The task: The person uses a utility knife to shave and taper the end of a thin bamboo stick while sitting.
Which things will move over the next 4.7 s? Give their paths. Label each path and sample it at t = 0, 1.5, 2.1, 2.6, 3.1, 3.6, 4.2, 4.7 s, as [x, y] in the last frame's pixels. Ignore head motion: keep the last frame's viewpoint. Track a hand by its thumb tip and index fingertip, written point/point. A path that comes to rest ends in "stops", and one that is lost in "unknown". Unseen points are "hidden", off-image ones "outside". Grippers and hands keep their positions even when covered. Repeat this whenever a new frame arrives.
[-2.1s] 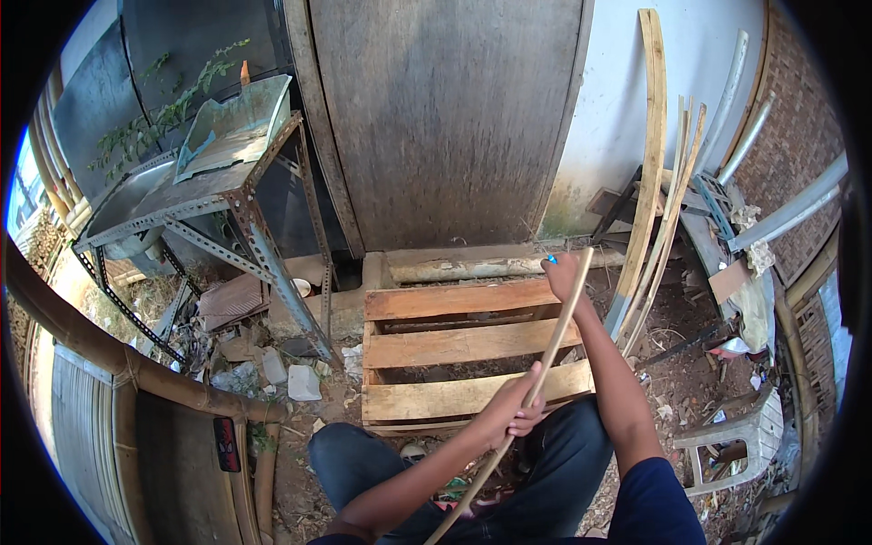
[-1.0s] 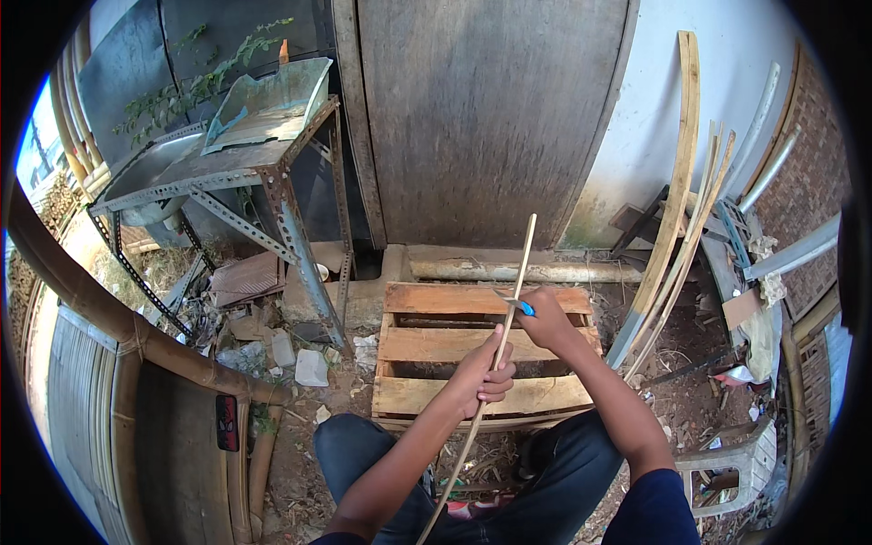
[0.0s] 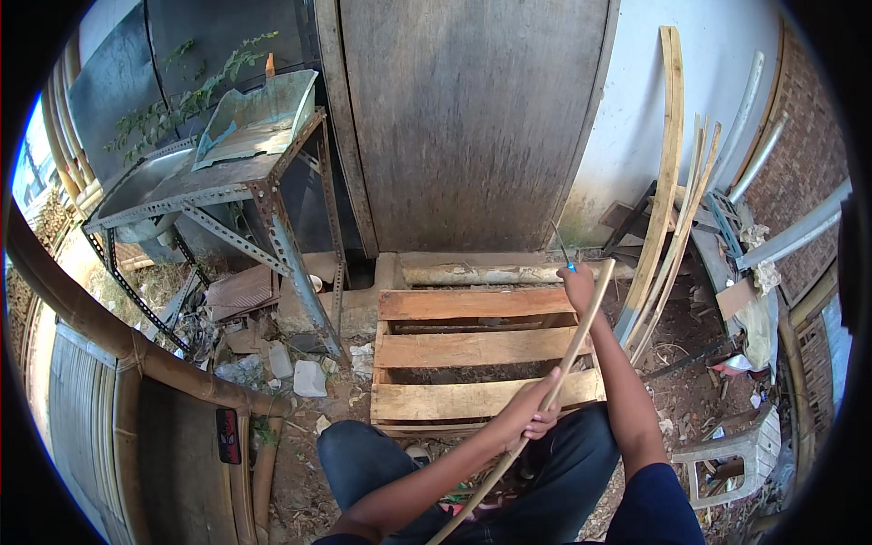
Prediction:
thin bamboo strip: [545, 406] [481, 361] [517, 372] [471, 356] [487, 361] [502, 373] [476, 383] [475, 387]
blue-handled knife: [568, 259] [501, 315] [574, 237] [493, 315] [522, 295] [586, 254] [517, 286] [503, 315]
left hand: [549, 369]/[546, 405] [482, 326]/[490, 357] [511, 348]/[512, 378] [477, 326]/[479, 352] [501, 344]/[492, 368] [515, 354]/[511, 377] [483, 328]/[495, 357] [485, 332]/[493, 364]
right hand: [561, 268]/[568, 279] [496, 324]/[507, 328] [555, 247]/[562, 261] [494, 319]/[509, 323] [519, 293]/[531, 298] [579, 241]/[568, 262] [506, 303]/[523, 314] [502, 311]/[511, 315]

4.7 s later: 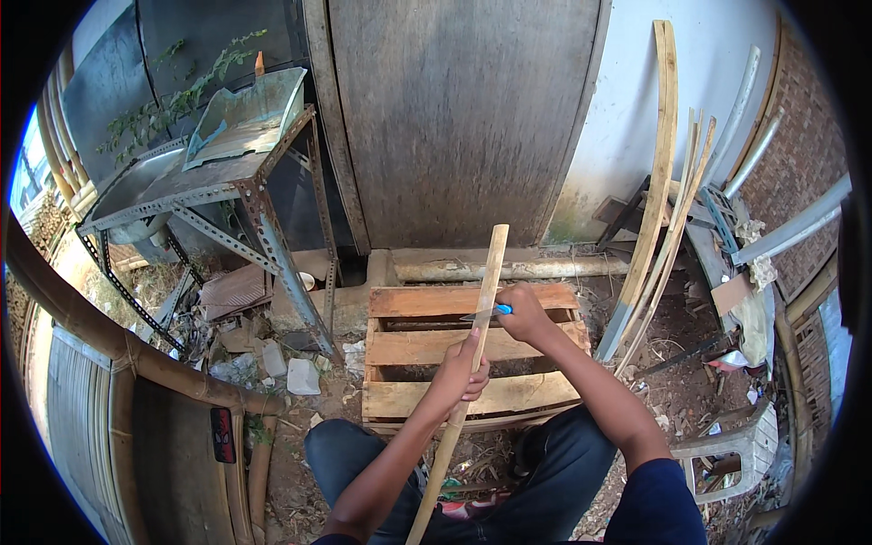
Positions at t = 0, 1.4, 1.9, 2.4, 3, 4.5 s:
thin bamboo strip: [466, 384] [492, 394] [475, 376] [566, 436] [458, 383] [494, 394]
blue-handled knife: [495, 311] [543, 253] [532, 276] [576, 228] [487, 311] [557, 247]
left hand: [475, 328]/[483, 360] [498, 341]/[503, 378] [479, 325]/[487, 363] [573, 399]/[564, 428] [474, 325]/[479, 355] [510, 347]/[515, 383]
right hand: [493, 307]/[503, 310] [532, 263]/[542, 272] [514, 286]/[528, 299] [560, 234]/[565, 249] [484, 313]/[491, 311] [545, 257]/[550, 271]

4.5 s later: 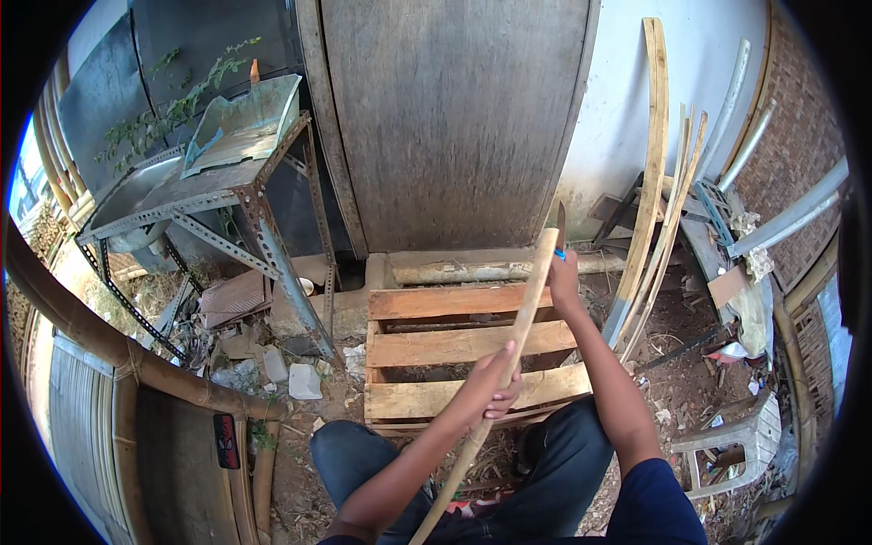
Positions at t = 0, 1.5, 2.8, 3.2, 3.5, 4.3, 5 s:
thin bamboo strip: [500, 390] [455, 372] [477, 376] [466, 369] [487, 381] [497, 385] [524, 393]
blue-handled knife: [560, 245] [476, 310] [509, 289] [494, 309] [540, 245] [544, 265] [576, 230]
left hand: [515, 343]/[520, 379] [457, 319]/[468, 351] [477, 326]/[489, 359] [465, 316]/[479, 352] [489, 328]/[498, 363] [499, 330]/[506, 364] [533, 349]/[533, 380]
right hand: [549, 255]/[553, 270] [483, 298]/[494, 300] [498, 286]/[511, 295] [486, 307]/[503, 314] [523, 259]/[533, 270] [523, 271]/[532, 287] [556, 252]/[559, 265]

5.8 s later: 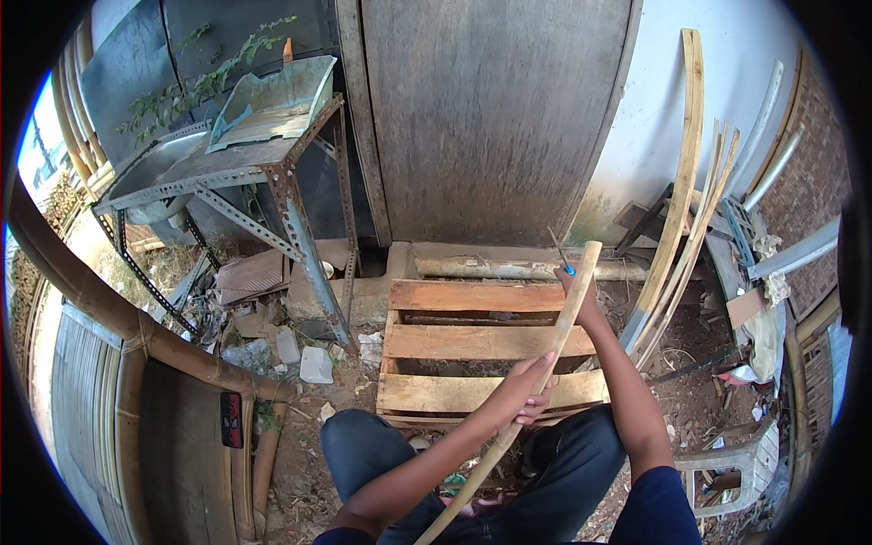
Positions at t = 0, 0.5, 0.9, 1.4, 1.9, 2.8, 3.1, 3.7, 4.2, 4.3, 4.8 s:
thin bamboo strip: [534, 394] [491, 379] [488, 379] [484, 377] [481, 380] [504, 386] [491, 384] stops
blue-handled knife: [565, 263] [542, 271] [537, 273] [527, 295] [515, 305] [569, 261] [529, 294] [545, 271] [528, 295] [536, 282] [524, 298]
left hand: [547, 350]/[545, 383] [501, 323]/[506, 355] [501, 323]/[507, 357] [495, 320]/[501, 353] [494, 322]/[500, 353] [518, 333]/[520, 365] [502, 326]/[507, 357] unknown
right hand: [560, 269]/[567, 278] [527, 280]/[538, 294] [521, 281]/[531, 297] [523, 287]/[536, 304] [516, 304]/[528, 311] [554, 268]/[564, 281] [522, 298]/[534, 301] [531, 283]/[544, 293] [518, 299]/[533, 304] [525, 292]/[539, 297] [521, 300]/[532, 303]

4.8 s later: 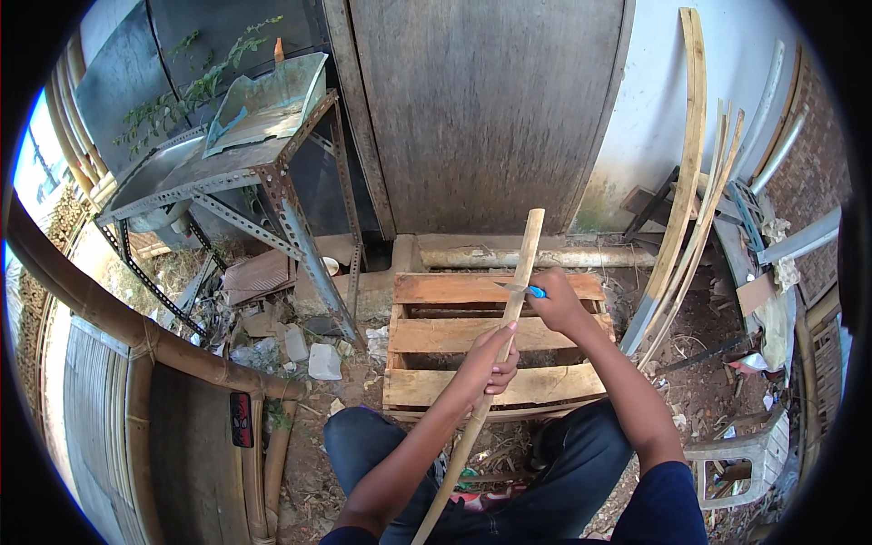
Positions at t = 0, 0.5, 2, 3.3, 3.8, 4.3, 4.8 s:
thin bamboo strip: [495, 377] [493, 379] [504, 379] [502, 409] [476, 397] [539, 443] [476, 398]
blue-handled knife: [529, 289] [526, 290] [560, 264] [539, 252] [529, 291] [552, 234] [530, 290]
left hand: [509, 323]/[512, 349] [504, 320]/[510, 350] [514, 320]/[519, 358] [520, 331]/[519, 369] [496, 311]/[504, 342] [576, 367]/[567, 399] [493, 306]/[501, 345]
right hand: [525, 291]/[537, 294] [524, 286]/[536, 290] [543, 266]/[548, 284] [538, 262]/[548, 274] [523, 291]/[537, 297] [550, 244]/[560, 256] [520, 291]/[536, 297]

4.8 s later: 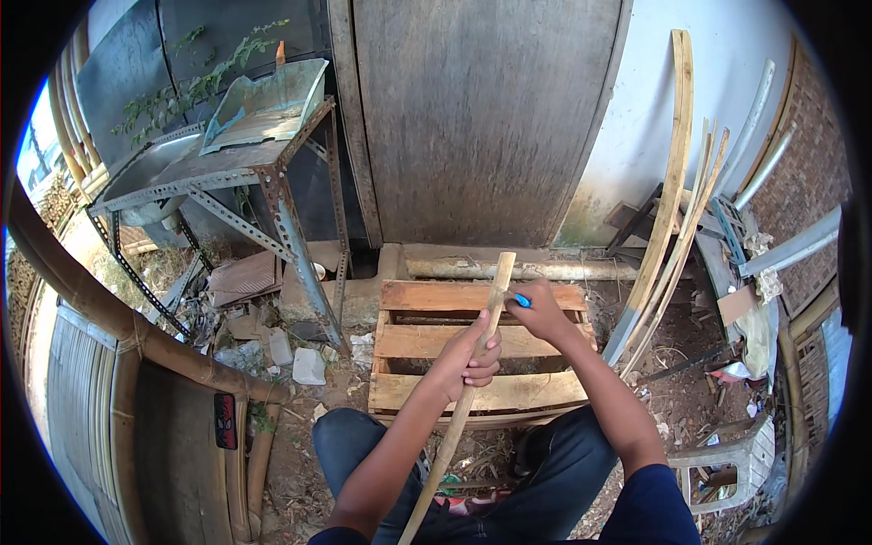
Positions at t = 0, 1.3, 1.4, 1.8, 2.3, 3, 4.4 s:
thin bamboo strip: [465, 399] [467, 400] [463, 399] [475, 406] [462, 398] [467, 399] [502, 405]
blue-handled knife: [516, 297] [502, 314] [497, 312] [550, 247] [497, 313] [539, 263] [548, 229]
left hand: [481, 311]/[488, 348] [482, 316]/[487, 354] [482, 317]/[486, 355] [504, 326]/[505, 364] [477, 313]/[482, 352] [486, 311]/[492, 348] [515, 330]/[517, 366]
right hand: [507, 298]/[522, 305] [494, 313]/[504, 314] [494, 300]/[505, 302] [538, 253]/[547, 268] [493, 310]/[500, 314] [521, 270]/[527, 282] [533, 240]/[542, 256]

